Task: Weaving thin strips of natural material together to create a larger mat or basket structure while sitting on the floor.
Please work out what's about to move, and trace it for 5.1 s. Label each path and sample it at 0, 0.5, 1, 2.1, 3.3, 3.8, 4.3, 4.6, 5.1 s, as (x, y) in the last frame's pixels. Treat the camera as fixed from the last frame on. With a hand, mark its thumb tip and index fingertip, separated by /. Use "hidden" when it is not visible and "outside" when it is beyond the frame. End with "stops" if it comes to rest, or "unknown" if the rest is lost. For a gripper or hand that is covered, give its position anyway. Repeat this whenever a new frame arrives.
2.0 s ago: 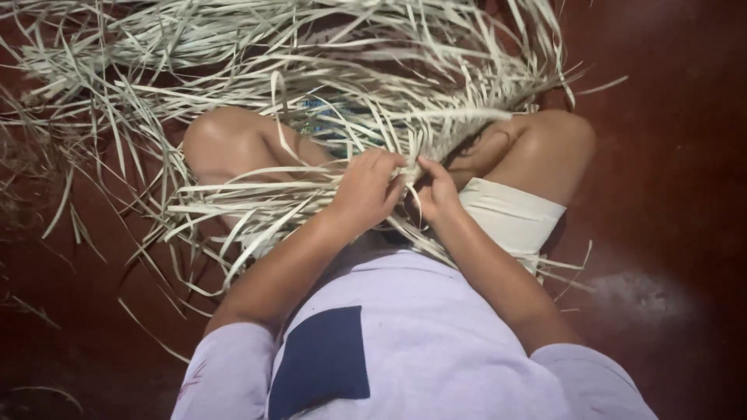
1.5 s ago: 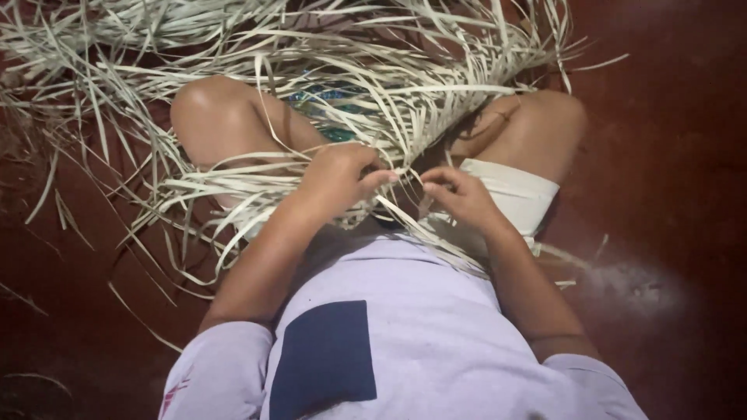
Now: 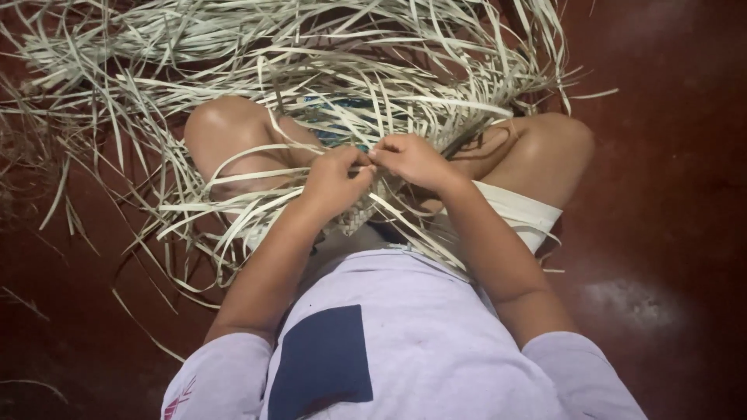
partly woven palm-strip mat with loose ends: (402, 154) (411, 155) (412, 156) (414, 158) (412, 153) stops
left hand: (368, 172)/(366, 167) (362, 167)/(364, 165) (367, 165)/(364, 163) (380, 179)/(379, 157) (382, 177)/(379, 156) (383, 172)/(378, 157) (384, 171)/(378, 173) stops
right hand: (377, 153)/(374, 160) (380, 191)/(385, 181) (367, 209)/(376, 202) (390, 205)/(388, 212) (388, 159)/(398, 167) (388, 202)/(396, 199) (419, 181)/(430, 172) (406, 198)/(410, 196) (412, 152)/(408, 152)

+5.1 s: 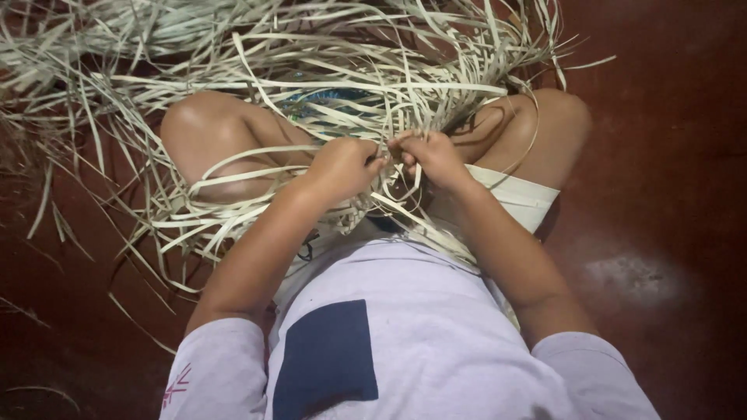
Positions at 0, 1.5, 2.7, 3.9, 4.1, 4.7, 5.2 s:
right hand: (400, 141)/(395, 142) (390, 189)/(392, 185) (405, 147)/(399, 148) (433, 145)/(436, 133) (491, 123)/(501, 119) (575, 162)/(576, 160) (416, 232)/(426, 169)

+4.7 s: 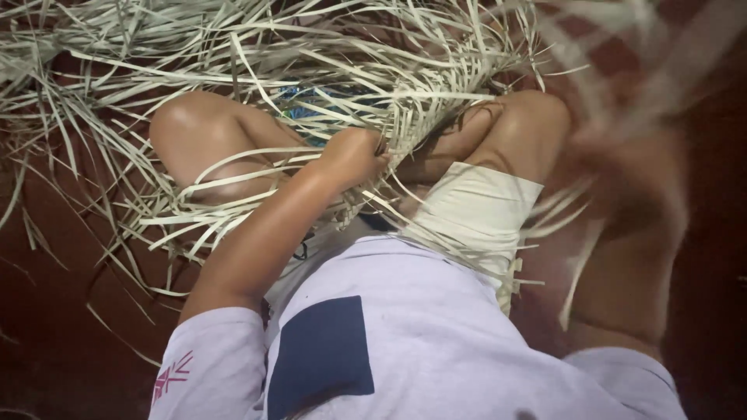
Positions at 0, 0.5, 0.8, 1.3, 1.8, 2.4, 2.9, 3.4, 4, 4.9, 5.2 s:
left hand: (383, 162)/(375, 159) (383, 159)/(371, 159) (386, 155)/(380, 151) (393, 147)/(393, 134) outside/(355, 7) (321, 146)/(332, 130) (388, 204)/(397, 175) (379, 205)/(391, 170) (298, 211)/(296, 170) (362, 154)/(352, 149) (358, 161)/(359, 160)
right hand: (566, 160)/(567, 158) (414, 229)/(423, 168) (478, 270)/(471, 250) (466, 226)/(463, 208) (410, 160)/(407, 151) (391, 164)/(383, 153) (389, 155)/(392, 153) (376, 127)/(373, 134) (359, 134)/(349, 117) (379, 158)/(377, 152) (376, 153)/(373, 149)

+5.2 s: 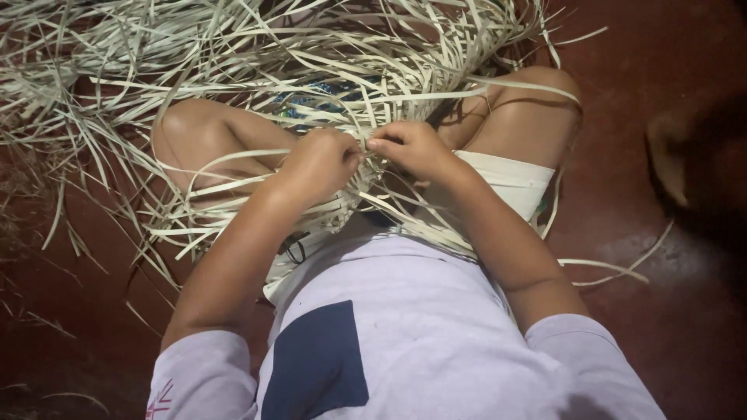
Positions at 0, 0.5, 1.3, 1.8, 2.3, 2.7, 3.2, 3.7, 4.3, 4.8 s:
left hand: (353, 159)/(356, 157) (355, 159)/(352, 157) (357, 159)/(353, 157) (360, 159)/(357, 156) (369, 159)/(364, 155) (365, 156)/(359, 151) (370, 156)/(366, 155) (369, 158)/(362, 158) (373, 161)/(364, 161) (370, 152)/(363, 156)
right hand: (372, 148)/(370, 144) (369, 174)/(379, 169) (386, 162)/(389, 156) (381, 115)/(387, 119) (374, 138)/(383, 144) (379, 178)/(381, 170) (403, 156)/(412, 143) (390, 171)/(398, 182) (380, 145)/(386, 140) (382, 153)/(388, 146)

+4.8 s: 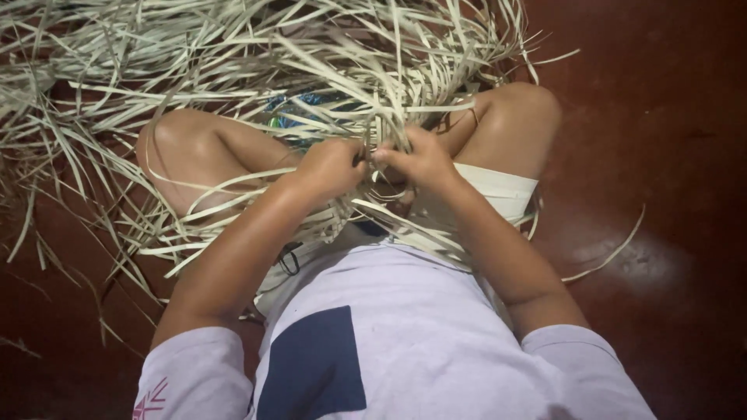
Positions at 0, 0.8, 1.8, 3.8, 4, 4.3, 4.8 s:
partly woven palm-strip mat with loose ends: (385, 135) (391, 138) (389, 133) (384, 153) (382, 152) stops
right hand: (375, 163)/(380, 156) (380, 175)/(382, 181) (382, 151)/(391, 143) (421, 261)/(415, 217) (440, 236)/(431, 217) (404, 170)/(394, 162) (387, 159)/(392, 158)

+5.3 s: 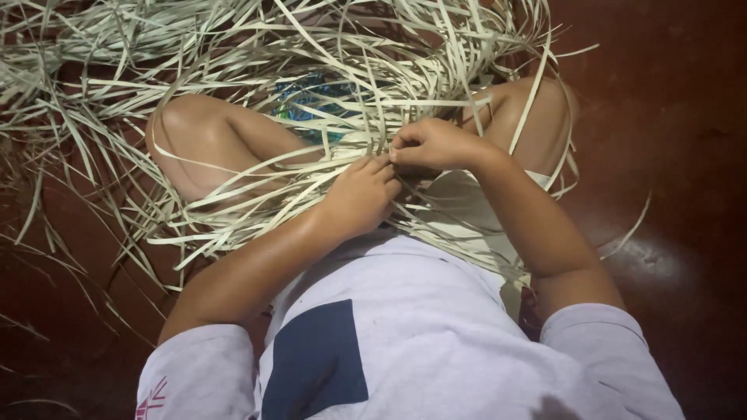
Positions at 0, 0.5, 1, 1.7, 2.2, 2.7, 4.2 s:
left hand: (392, 203)/(394, 187) (404, 205)/(402, 185) (340, 169)/(345, 171) (331, 245)/(332, 215) (367, 147)/(352, 145) (359, 147)/(355, 146) (360, 146)/(350, 151)
right hand: (398, 160)/(400, 160) (369, 155)/(371, 159) (327, 106)/(303, 89) (386, 175)/(384, 154) (396, 157)/(388, 148) (381, 122)/(375, 119) (397, 122)/(396, 116)

